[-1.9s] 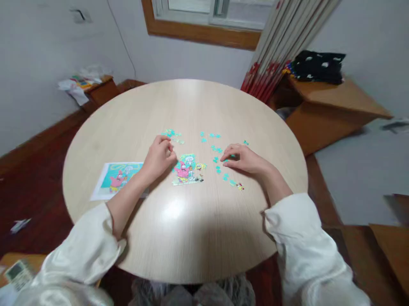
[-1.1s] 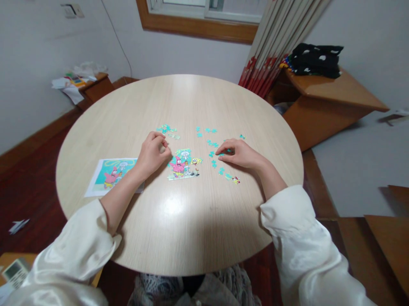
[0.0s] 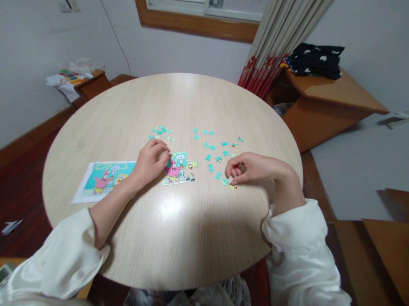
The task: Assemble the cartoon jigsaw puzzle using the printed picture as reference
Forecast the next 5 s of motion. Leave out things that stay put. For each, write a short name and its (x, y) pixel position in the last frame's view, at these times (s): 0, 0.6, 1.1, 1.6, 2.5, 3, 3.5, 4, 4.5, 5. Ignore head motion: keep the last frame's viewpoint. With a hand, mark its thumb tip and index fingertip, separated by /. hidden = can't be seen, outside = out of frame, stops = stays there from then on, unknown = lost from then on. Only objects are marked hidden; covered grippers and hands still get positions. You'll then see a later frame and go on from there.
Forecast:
yellow SpongeBob puzzle piece: (233, 186) (233, 186) (210, 171) (192, 168) (191, 168) (190, 169) (190, 166) (191, 167) (193, 170) (192, 171)
left hand: (167, 151)/(169, 154) (168, 152)/(170, 155) (173, 155)/(174, 159) (189, 168)/(189, 167) (193, 170)/(188, 165) (194, 170)/(190, 168) (191, 168)/(188, 165) (187, 168)/(188, 170) (188, 171)/(192, 174) (188, 172)/(192, 174)
right hand: (230, 184)/(230, 182) (235, 187)/(235, 187) (208, 172)/(210, 165) (190, 171)/(198, 165) (185, 176)/(189, 168) (188, 169)/(191, 169) (187, 169)/(194, 167) (190, 169)/(192, 170) (197, 169)/(193, 174) (196, 171)/(193, 176)

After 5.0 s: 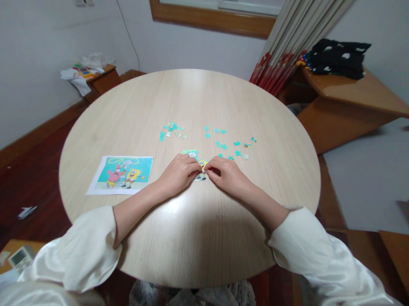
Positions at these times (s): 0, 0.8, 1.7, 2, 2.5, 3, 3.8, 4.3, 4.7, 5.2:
teal puzzle piece with orange detail: (247, 144) (247, 144) (247, 144) (247, 144) (247, 144) (247, 144) (247, 144) (248, 146) (248, 144) (203, 164)
left hand: (199, 171)/(203, 173) (193, 164)/(193, 158) (193, 168)/(198, 165) (196, 171)/(198, 158) (196, 177)/(195, 153) unknown
right hand: (207, 170)/(204, 175) (204, 172)/(199, 174) (236, 149)/(229, 151) (232, 151)/(227, 153) (234, 151)/(230, 153) (235, 154)/(229, 156) (256, 144)/(251, 142) (244, 146)/(245, 145) (248, 139)/(247, 146) (205, 161)/(200, 165)

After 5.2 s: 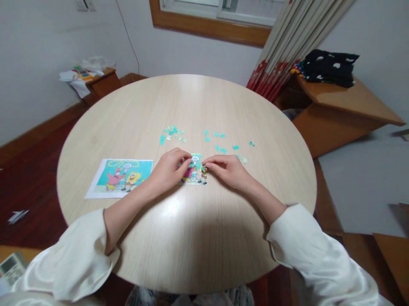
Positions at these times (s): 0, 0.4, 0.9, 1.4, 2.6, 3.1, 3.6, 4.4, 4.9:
teal puzzle piece with orange detail: (204, 167) (200, 166) (196, 170) (196, 172) (199, 173) (199, 173) hidden hidden hidden
left hand: (189, 160)/(192, 161) (191, 169)/(192, 172) (191, 172)/(193, 173) (191, 172)/(192, 173) (187, 167)/(196, 171) (190, 173)/(200, 177) (190, 174)/(203, 178) (210, 198)/(209, 172) (209, 186)/(208, 164)
right hand: (205, 164)/(200, 168) (203, 165)/(199, 163) (199, 171)/(195, 172) (200, 172)/(194, 173) (209, 160)/(204, 162) (210, 160)/(205, 163) (215, 156)/(210, 158) (228, 148)/(223, 150) (227, 151)/(222, 151)

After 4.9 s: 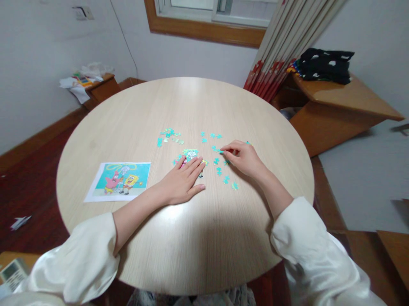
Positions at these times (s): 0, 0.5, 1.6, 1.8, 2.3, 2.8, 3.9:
teal puzzle piece with dark marking: hidden (226, 162) (226, 162) (226, 162) (226, 162) (229, 163) (207, 162)
left hand: (206, 186)/(205, 165) (201, 182)/(197, 163) (210, 178)/(203, 162) (212, 177)/(204, 163) (208, 181)/(203, 165) (208, 185)/(202, 166) (208, 190)/(201, 169)
right hand: (223, 152)/(219, 152) (230, 156)/(227, 157) (226, 151)/(224, 154) (224, 139)/(221, 141) (225, 154)/(223, 156) (228, 166)/(224, 164) (202, 163)/(205, 162)

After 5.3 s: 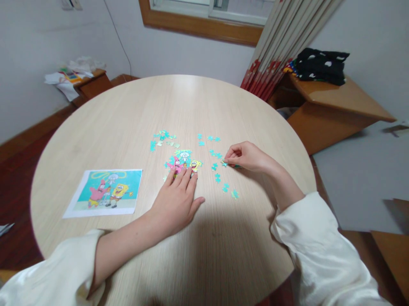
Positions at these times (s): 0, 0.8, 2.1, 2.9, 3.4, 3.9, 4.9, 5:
teal puzzle piece with yellow spot: hidden hidden (248, 146) (247, 143) (245, 143) (240, 142) (225, 148) (219, 151)
left hand: (204, 196)/(196, 175) (205, 203)/(199, 200) (203, 203)/(195, 200) (203, 204)/(196, 200) (203, 203)/(198, 197) stops
right hand: (221, 162)/(227, 163) (216, 163)/(222, 167) (246, 148)/(248, 148) (249, 143)/(244, 144) (248, 140)/(242, 142) (239, 140)/(238, 142) (222, 150)/(219, 141) (215, 154)/(212, 142)

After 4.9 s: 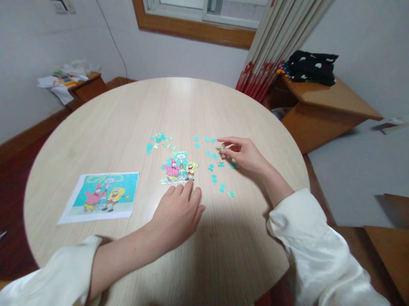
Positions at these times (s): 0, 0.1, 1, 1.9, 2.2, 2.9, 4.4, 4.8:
teal puzzle piece with yellow spot: (220, 150) (215, 152) (199, 166) (198, 172) stops
right hand: (218, 151)/(214, 142) (211, 156)/(208, 143) (198, 165)/(193, 163) (198, 170)/(196, 173) (198, 169)/(196, 173) (197, 176)/(194, 173) (199, 171)/(197, 175) (198, 172)/(197, 177)

